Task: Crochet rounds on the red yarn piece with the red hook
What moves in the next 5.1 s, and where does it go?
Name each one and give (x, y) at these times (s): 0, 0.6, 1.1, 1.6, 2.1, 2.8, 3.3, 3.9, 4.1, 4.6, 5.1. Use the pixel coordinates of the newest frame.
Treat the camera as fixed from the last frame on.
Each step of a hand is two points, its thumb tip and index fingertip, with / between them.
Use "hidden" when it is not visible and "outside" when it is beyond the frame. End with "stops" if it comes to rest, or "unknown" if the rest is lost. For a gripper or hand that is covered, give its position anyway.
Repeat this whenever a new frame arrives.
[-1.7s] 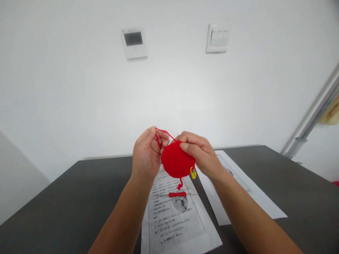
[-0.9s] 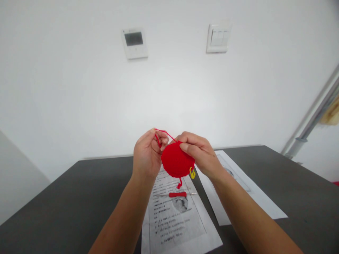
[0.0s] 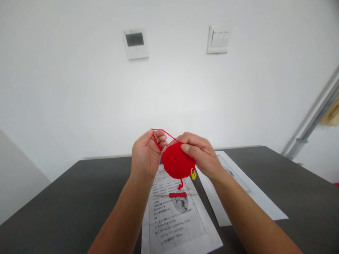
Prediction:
red crocheted round with yellow stitch marker: (179, 160) (179, 163) (178, 147) (180, 147) (185, 138) (177, 145) (175, 146) (170, 142) (170, 140) (165, 135) (165, 134)
left hand: (153, 131)/(158, 133) (145, 127)/(148, 129) (150, 135)/(149, 129) (158, 136)/(158, 120) (162, 143)/(162, 131) (174, 138)/(172, 139) (173, 137)/(172, 140) (167, 132)/(167, 137) (166, 129)/(165, 134) (170, 133)/(168, 134) (174, 136)/(172, 144)
right hand: (178, 146)/(177, 153) (179, 148)/(180, 156) (181, 136)/(182, 144) (180, 137)/(182, 140) (188, 130)/(188, 134) (179, 135)/(177, 139) (179, 136)/(178, 140) (176, 136)/(175, 141) (172, 140)/(176, 150) (173, 137)/(176, 150) (175, 141)/(175, 151)

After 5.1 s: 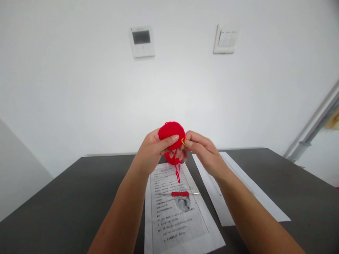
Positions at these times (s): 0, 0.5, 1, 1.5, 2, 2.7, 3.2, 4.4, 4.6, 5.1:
red crocheted round with yellow stitch marker: (172, 134) (173, 135) (173, 135) (174, 135) (174, 136) (175, 138) (175, 138) (176, 140) stops
left hand: (182, 136)/(179, 143) (183, 138)/(181, 144) (184, 138)/(181, 145) (185, 139)/(182, 143) (186, 139)/(183, 141) (187, 141)/(183, 141) (188, 142)/(184, 142) (186, 144)/(184, 143) (186, 144)/(184, 141) (189, 150)/(183, 142)
right hand: (182, 140)/(183, 151) (184, 141)/(185, 152) (184, 141)/(185, 152) (185, 141)/(184, 153) (185, 140)/(184, 153) (185, 140)/(184, 154) (186, 139)/(186, 152) (187, 139)/(187, 154) (187, 139)/(187, 153) (188, 140)/(190, 154)

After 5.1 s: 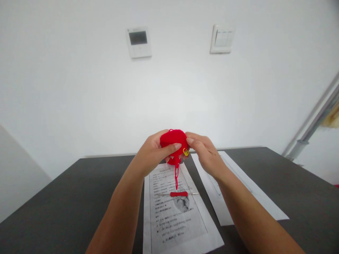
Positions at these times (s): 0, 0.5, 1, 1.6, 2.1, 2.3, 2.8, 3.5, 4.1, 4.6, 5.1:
red crocheted round with yellow stitch marker: (174, 142) (175, 142) (175, 144) (176, 144) (176, 146) (176, 147) (177, 148) (178, 150) (178, 151) stops
left hand: (185, 149)/(180, 142) (185, 146)/(181, 142) (186, 147)/(182, 143) (186, 149)/(181, 146) (186, 151)/(181, 148) (185, 154)/(178, 151) (186, 153)/(183, 150) (187, 154)/(183, 153) (186, 155)/(183, 155) stops
right hand: (185, 139)/(187, 153) (186, 139)/(190, 151) (186, 140)/(191, 152) (186, 140)/(193, 151) (187, 141)/(193, 152) stops

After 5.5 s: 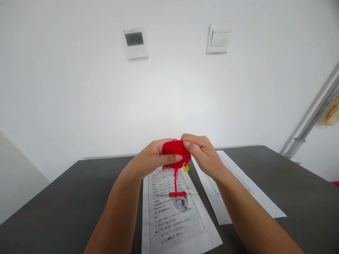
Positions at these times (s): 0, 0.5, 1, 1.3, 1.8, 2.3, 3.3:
left hand: (186, 157)/(180, 157) (181, 142)/(177, 147) (181, 144)/(175, 147) (181, 145)/(176, 148) (181, 145)/(176, 148) (181, 146)/(176, 148) (179, 144)/(174, 139)

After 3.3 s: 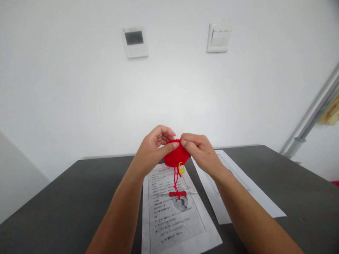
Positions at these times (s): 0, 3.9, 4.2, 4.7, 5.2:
red crocheted round with yellow stitch marker: (177, 153) hidden (171, 180) (152, 169) (155, 170)
red-handled crochet hook: (177, 194) (179, 169) (184, 165) (188, 173) (185, 166)
right hand: (183, 142)/(190, 153) (176, 173)/(178, 172) (179, 171)/(181, 167) (186, 176)/(187, 173) (180, 170)/(181, 166)

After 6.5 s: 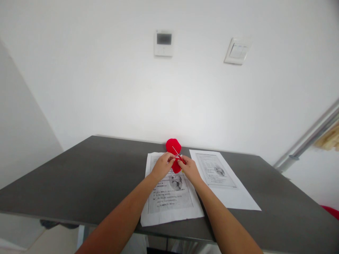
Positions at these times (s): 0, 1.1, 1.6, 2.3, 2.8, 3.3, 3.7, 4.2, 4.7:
right hand: (179, 161)/(179, 165) (178, 160)/(175, 163) (175, 159)/(176, 162) (174, 160)/(175, 159) (179, 159)/(176, 162) (179, 159)/(177, 163) (179, 159)/(177, 163) (178, 163)/(180, 167) (178, 164)/(180, 168)

